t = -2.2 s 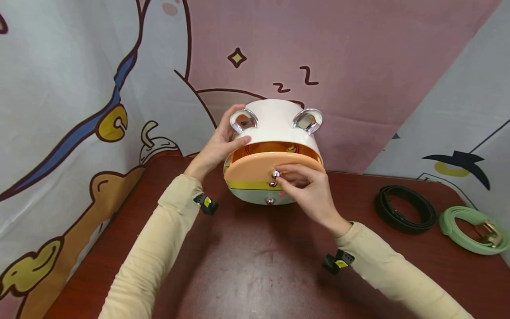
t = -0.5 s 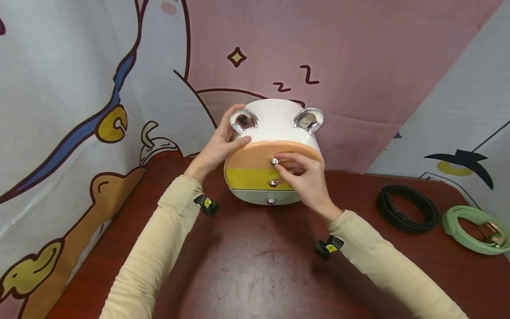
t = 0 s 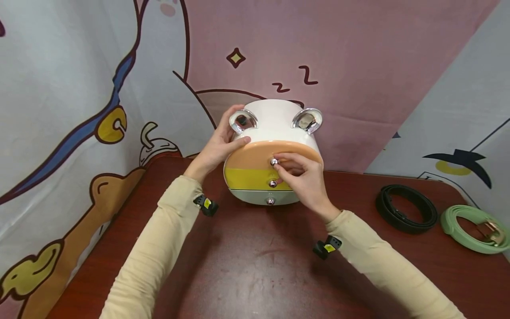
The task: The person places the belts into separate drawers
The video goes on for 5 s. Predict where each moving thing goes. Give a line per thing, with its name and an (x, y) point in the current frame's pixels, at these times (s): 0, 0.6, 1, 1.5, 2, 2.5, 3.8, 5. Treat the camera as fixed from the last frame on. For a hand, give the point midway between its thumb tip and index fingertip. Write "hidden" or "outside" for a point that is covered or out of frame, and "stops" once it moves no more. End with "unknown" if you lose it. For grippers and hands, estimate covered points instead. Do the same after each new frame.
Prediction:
yellow drawer: (269, 180) (269, 180) (269, 180) (269, 180) (271, 180) (271, 180) (278, 188) (281, 194)
right hand: (280, 163) (283, 165) (288, 175) (285, 185) (278, 187) (275, 185) (278, 196) (279, 213)

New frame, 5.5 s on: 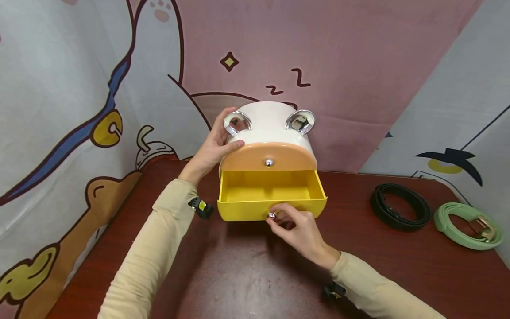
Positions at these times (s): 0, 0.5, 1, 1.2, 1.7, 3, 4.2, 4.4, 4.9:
yellow drawer: (271, 196) (271, 197) (270, 199) (270, 200) (271, 201) (272, 205) stops
right hand: (275, 219) (274, 222) (273, 226) (273, 227) (273, 231) (275, 236) (277, 245) stops

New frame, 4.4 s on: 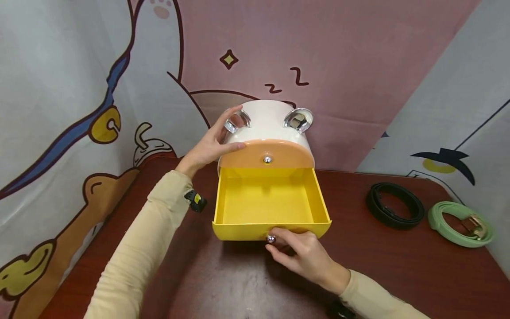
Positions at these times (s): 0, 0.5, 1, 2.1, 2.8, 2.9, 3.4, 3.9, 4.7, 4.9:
right hand: (274, 243) (275, 242) (289, 236) (341, 211) (358, 209) (361, 209) (377, 207) (397, 207) (422, 202) (426, 199)

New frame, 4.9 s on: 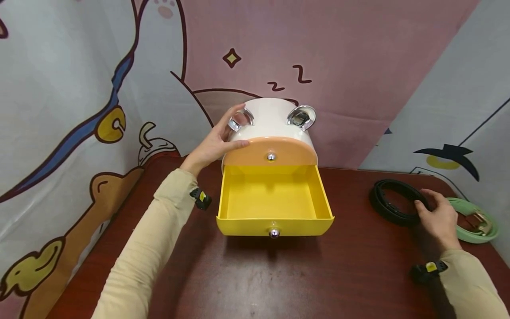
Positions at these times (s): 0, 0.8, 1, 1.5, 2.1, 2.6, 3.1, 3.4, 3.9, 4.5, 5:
coiled black belt: (401, 202) (401, 201) (400, 201) (396, 205) (393, 203) (393, 200) (387, 194) (385, 190) (381, 183) (376, 181) (361, 180)
right hand: (429, 195) (429, 198) (429, 198) (423, 202) (424, 199) (425, 196) (421, 187) (418, 181) (412, 172) (404, 165) (389, 161)

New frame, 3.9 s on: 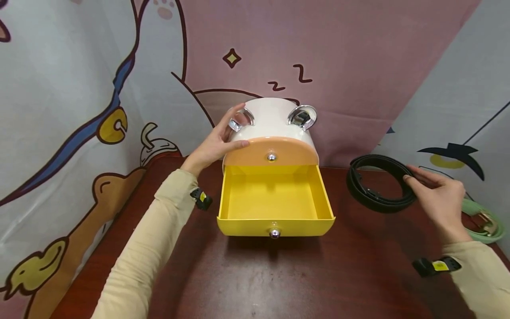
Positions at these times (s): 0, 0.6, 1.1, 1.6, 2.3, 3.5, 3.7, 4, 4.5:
coiled black belt: (382, 183) (377, 182) (363, 180) (347, 184) (323, 190) (289, 193) (283, 193) (276, 194) (272, 195)
right hand: (415, 172) (407, 165) (391, 161) (372, 162) (345, 167) (312, 172) (307, 173) (299, 175) (292, 177)

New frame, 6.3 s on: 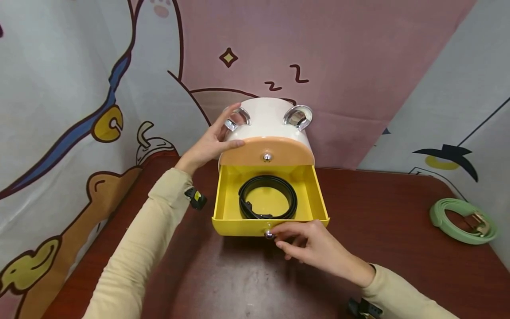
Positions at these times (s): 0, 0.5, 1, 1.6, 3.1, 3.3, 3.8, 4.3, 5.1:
yellow drawer: (269, 201) (269, 201) (269, 201) (269, 201) (267, 190) (267, 189) (267, 186) (267, 183) (266, 179)
right hand: (279, 241) (277, 241) (275, 239) (275, 236) (272, 211) (272, 208) (272, 200) (272, 194) (272, 186)

